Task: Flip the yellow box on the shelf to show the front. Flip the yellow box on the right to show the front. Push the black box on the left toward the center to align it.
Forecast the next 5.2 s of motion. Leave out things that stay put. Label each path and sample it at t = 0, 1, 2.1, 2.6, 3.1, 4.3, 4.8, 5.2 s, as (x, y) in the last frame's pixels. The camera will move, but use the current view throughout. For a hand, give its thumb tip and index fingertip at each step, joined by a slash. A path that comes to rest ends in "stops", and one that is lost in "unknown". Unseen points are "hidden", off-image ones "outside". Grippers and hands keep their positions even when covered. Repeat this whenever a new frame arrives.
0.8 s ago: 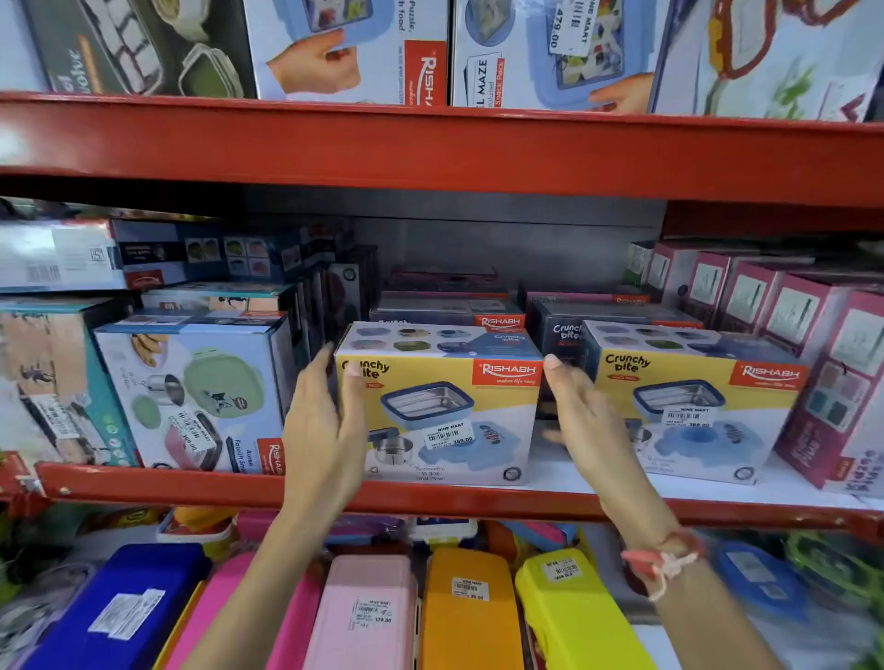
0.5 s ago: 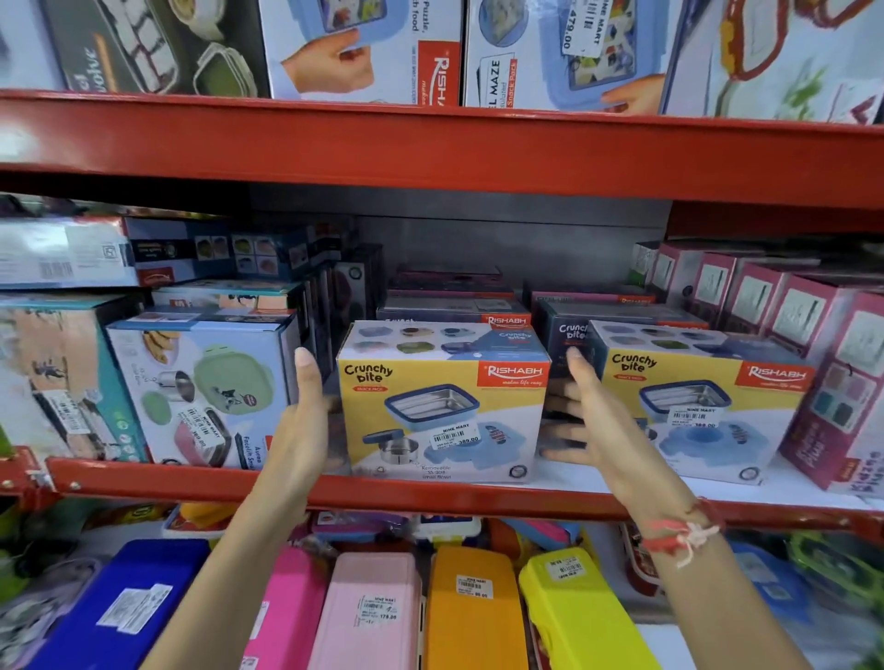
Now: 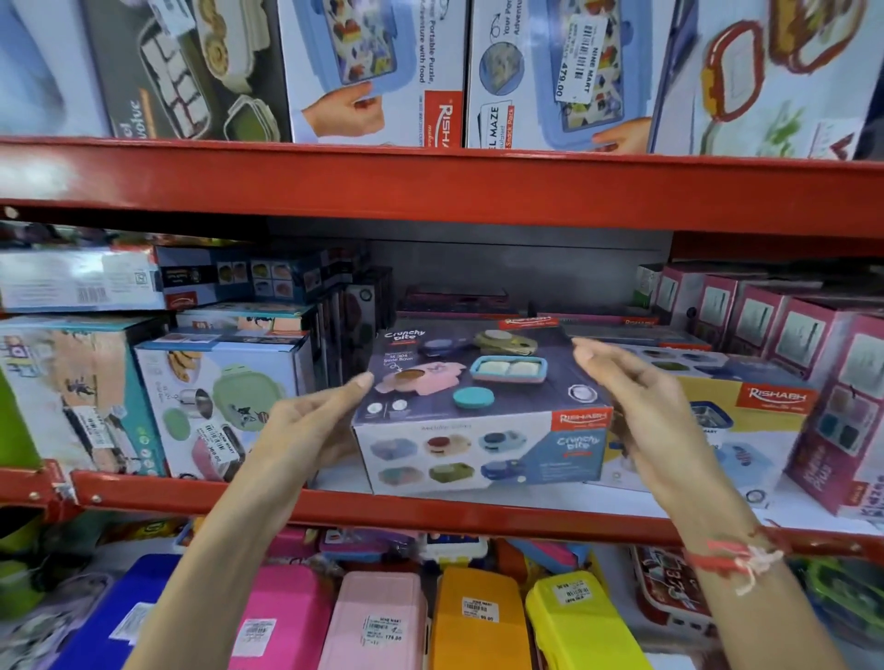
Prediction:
yellow and black Crunchy Bite box: (481, 407) (456, 419) (458, 417) (458, 417) (458, 417) (458, 417) (455, 420) (457, 427)
yellow and black Crunchy Bite box: (716, 420) (716, 420) (716, 420) (741, 428) (681, 421) (665, 422) stops
left hand: (374, 383)/(391, 400) (375, 451)/(360, 413) (616, 387)/(570, 413) (584, 388)/(605, 411) (609, 448)/(589, 395) (393, 428)/(396, 402) (310, 433)/(363, 393) (304, 442)/(359, 403)
right hand: (581, 359)/(568, 348) (547, 437)/(557, 399) (825, 412)/(778, 408) (869, 364)/(813, 377) (750, 434)/(781, 380) (578, 441)/(566, 410) (562, 432)/(550, 393) (567, 448)/(560, 407)

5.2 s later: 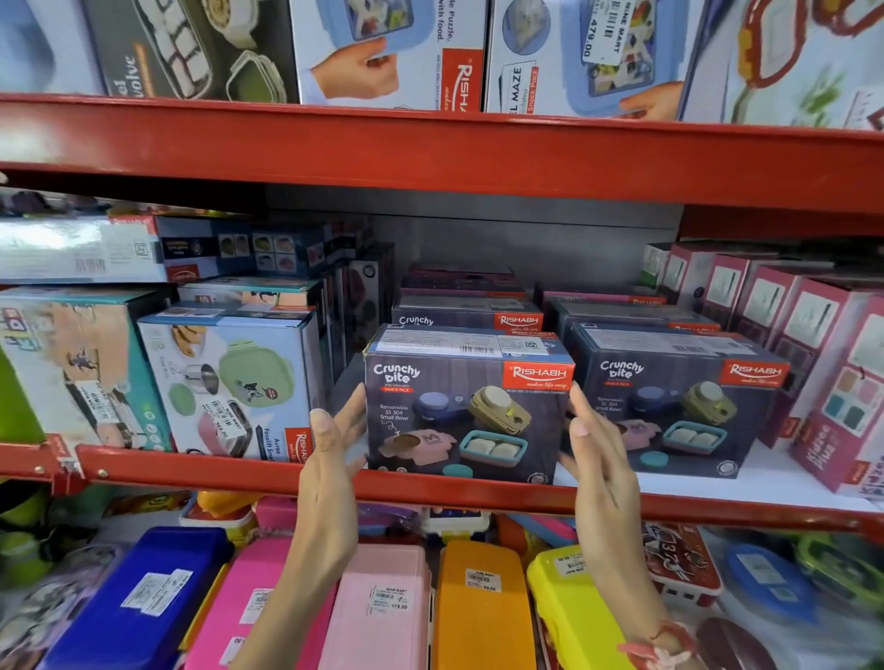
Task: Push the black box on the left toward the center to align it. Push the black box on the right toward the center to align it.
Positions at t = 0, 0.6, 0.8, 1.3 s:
left hand: (316, 418)/(368, 380) (447, 400)/(458, 372) (576, 413)/(584, 390) (623, 411)/(587, 383)
right hand: (579, 426)/(572, 385) (686, 421)/(647, 394) (752, 422)/(714, 401) (818, 423)/(778, 393)

